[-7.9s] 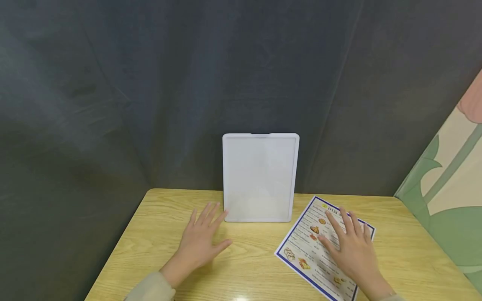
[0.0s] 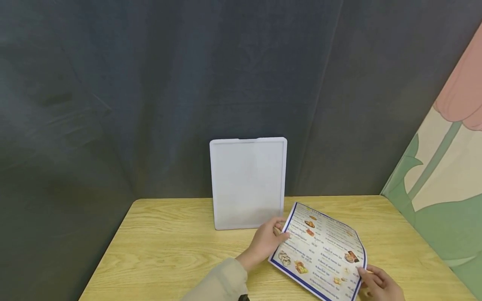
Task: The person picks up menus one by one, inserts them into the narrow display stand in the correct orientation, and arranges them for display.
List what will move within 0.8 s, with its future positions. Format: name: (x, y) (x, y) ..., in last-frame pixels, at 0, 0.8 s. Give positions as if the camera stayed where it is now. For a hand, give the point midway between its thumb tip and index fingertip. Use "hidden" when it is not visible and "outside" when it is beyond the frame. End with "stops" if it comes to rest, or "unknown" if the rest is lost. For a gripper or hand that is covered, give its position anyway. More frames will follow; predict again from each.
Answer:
blue-bordered dim sum menu sheet: (320, 248) (316, 236)
left hand: (294, 228) (284, 218)
right hand: (367, 266) (365, 252)

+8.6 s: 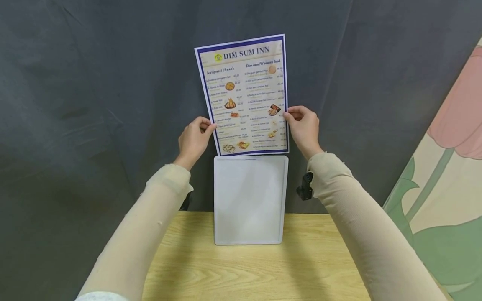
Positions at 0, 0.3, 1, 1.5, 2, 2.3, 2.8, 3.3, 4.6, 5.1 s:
blue-bordered dim sum menu sheet: (246, 100) (245, 100) (246, 100) (246, 102) (246, 104) (246, 105) (247, 106) stops
left hand: (219, 125) (219, 124) (218, 125) (218, 125) (218, 125) (218, 126) (219, 126) (218, 126) (216, 111) (214, 102)
right hand: (291, 112) (291, 112) (292, 113) (292, 113) (292, 114) (292, 113) (291, 114) (291, 114) (291, 90) (292, 90)

